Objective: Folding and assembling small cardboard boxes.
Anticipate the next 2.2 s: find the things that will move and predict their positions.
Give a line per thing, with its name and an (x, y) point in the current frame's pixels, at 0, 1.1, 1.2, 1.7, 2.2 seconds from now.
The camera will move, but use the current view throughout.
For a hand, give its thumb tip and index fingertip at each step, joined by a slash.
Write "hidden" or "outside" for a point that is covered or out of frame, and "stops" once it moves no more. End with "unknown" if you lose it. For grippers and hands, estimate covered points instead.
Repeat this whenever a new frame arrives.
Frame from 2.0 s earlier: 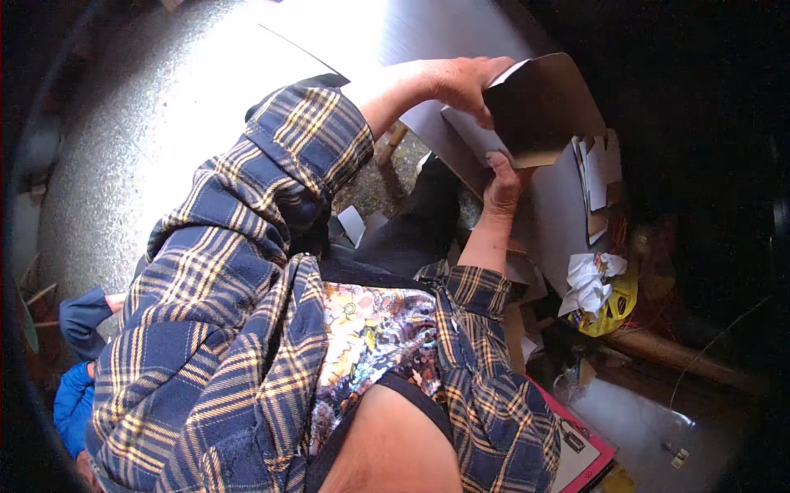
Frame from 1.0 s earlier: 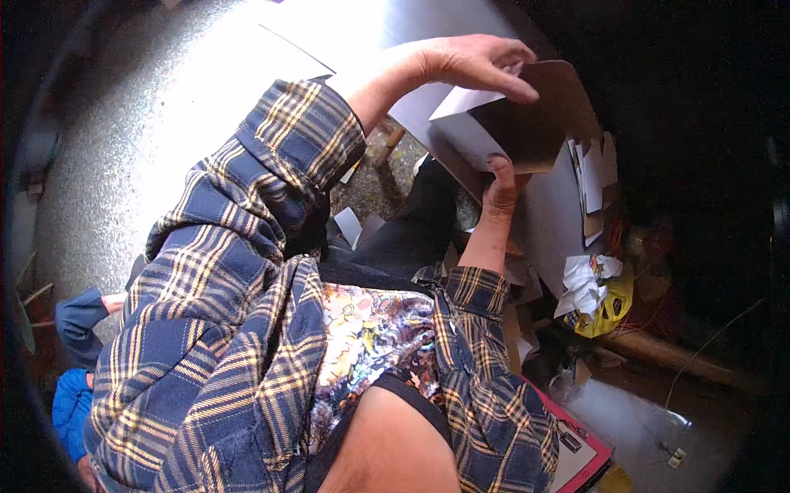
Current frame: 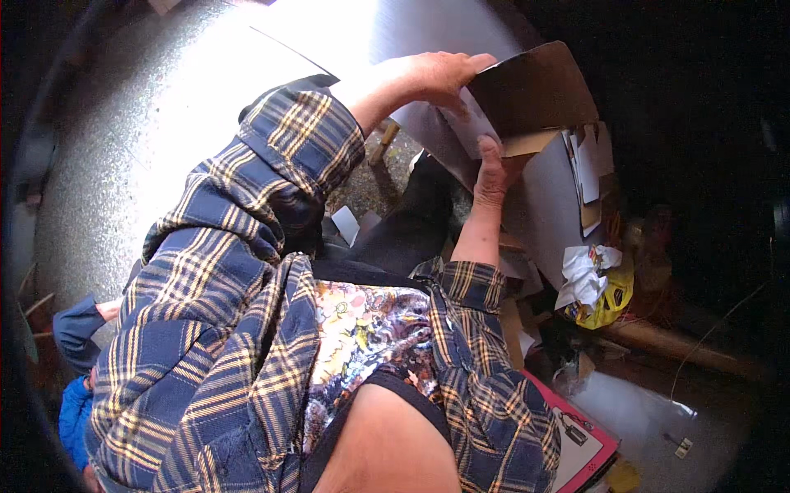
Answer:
small white cardboard box with brown interior: (512, 105) (510, 54) (502, 66) (448, 37) hidden
left hand: (462, 117)/(496, 66) (489, 98)/(485, 19) (483, 93)/(484, 18) (452, 47)/outside (590, 135)/(578, 97)
right hand: (492, 131)/(530, 120) (497, 141)/(526, 131) (497, 140)/(525, 129) (477, 128)/(484, 119) (449, 72)/(460, 69)

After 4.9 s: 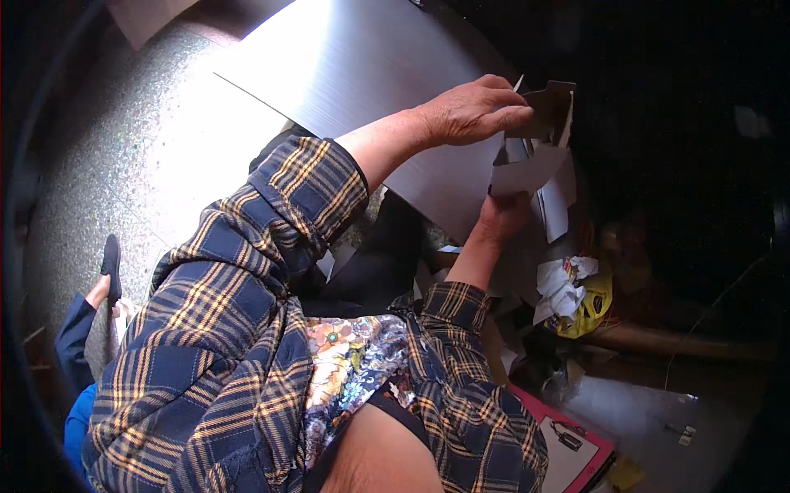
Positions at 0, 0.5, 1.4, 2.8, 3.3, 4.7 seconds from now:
small white cardboard box with brown interior: (533, 138) (520, 149) (490, 140) (494, 148) (502, 154) (508, 155)
left hand: (524, 121)/(523, 105) (522, 150)/(510, 129) (511, 121)/(522, 89) (505, 124)/(525, 87) (504, 129)/(524, 94) (520, 157)/(522, 132)
right hand: (526, 189)/(529, 171) (526, 191)/(520, 171) (485, 160)/(480, 150) (507, 179)/(509, 177) (504, 176)/(511, 171) (529, 170)/(536, 153)

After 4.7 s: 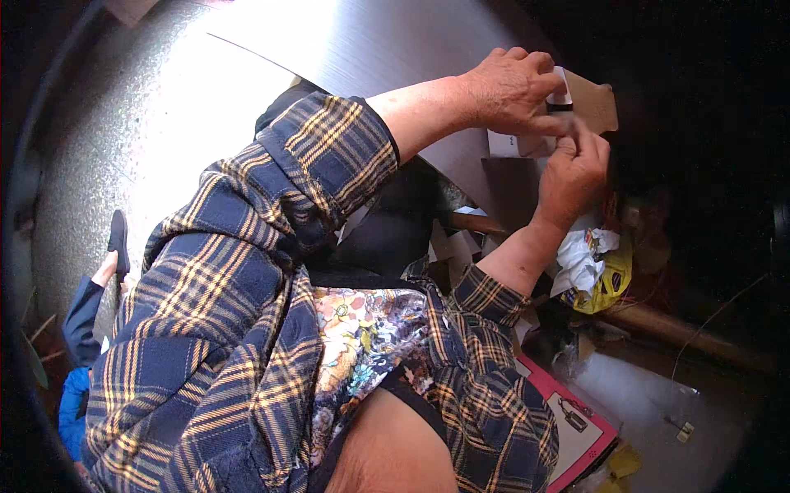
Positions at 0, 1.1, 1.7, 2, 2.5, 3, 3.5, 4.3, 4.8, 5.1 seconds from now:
small white cardboard box with brown interior: (543, 118) (541, 120) (545, 114) (547, 117) (544, 119) (545, 118) (547, 117) (545, 96) (521, 108) (506, 104)
left hand: (556, 122)/(558, 95) (545, 131)/(548, 78) (541, 152)/(545, 73) (543, 152)/(549, 73) (538, 156)/(554, 79) (541, 158)/(552, 74) (546, 155)/(561, 69) (532, 34)/(525, 38) (541, 80)/(547, 67) (543, 69)/(528, 51)
right hand: (565, 137)/(573, 119) (557, 115)/(574, 115) (551, 112)/(571, 102) (549, 113)/(576, 98) (557, 105)/(566, 98) (564, 116)/(577, 100) (557, 110)/(574, 100) (550, 120)/(583, 108) (521, 151)/(548, 127) (510, 127)/(542, 104)

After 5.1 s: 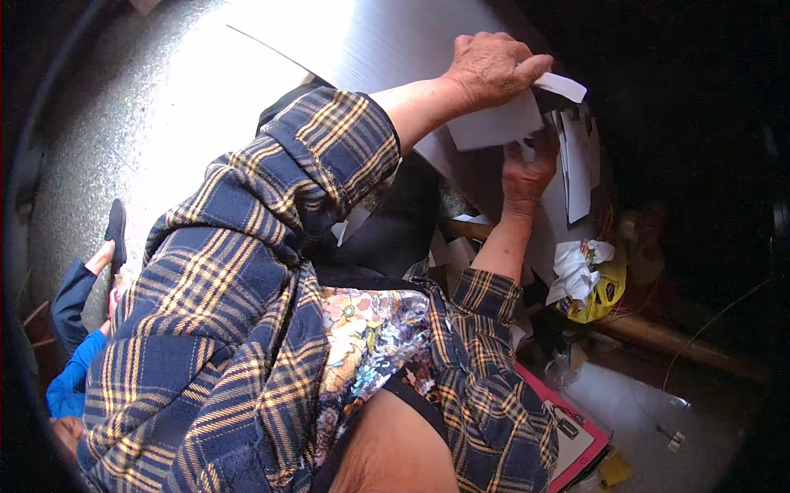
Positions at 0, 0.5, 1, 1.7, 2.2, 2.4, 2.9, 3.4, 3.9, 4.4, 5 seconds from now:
small white cardboard box with brown interior: (509, 111) (517, 107) (517, 109) (516, 111) (501, 109) (504, 108) (516, 112) (542, 128) (569, 129) (566, 125) (542, 114)
left hand: (547, 78)/(533, 60) (534, 87)/(537, 35) (510, 64)/(510, 50) (501, 70)/(502, 68) (517, 74)/(512, 65) (523, 72)/(501, 59) (533, 73)/(506, 44) (511, 101)/(507, 87) (522, 40)/(493, 18) (551, 70)/(530, 77) (559, 85)/(533, 57)
right hand: (512, 134)/(544, 112) (521, 135)/(547, 122) (488, 149)/(511, 122) (480, 145)/(484, 140) (466, 153)/(501, 129) (467, 157)/(496, 136) (476, 145)/(508, 128) (498, 146)/(527, 142) (531, 148)/(567, 146) (587, 164)/(565, 119) (545, 144)/(546, 130)

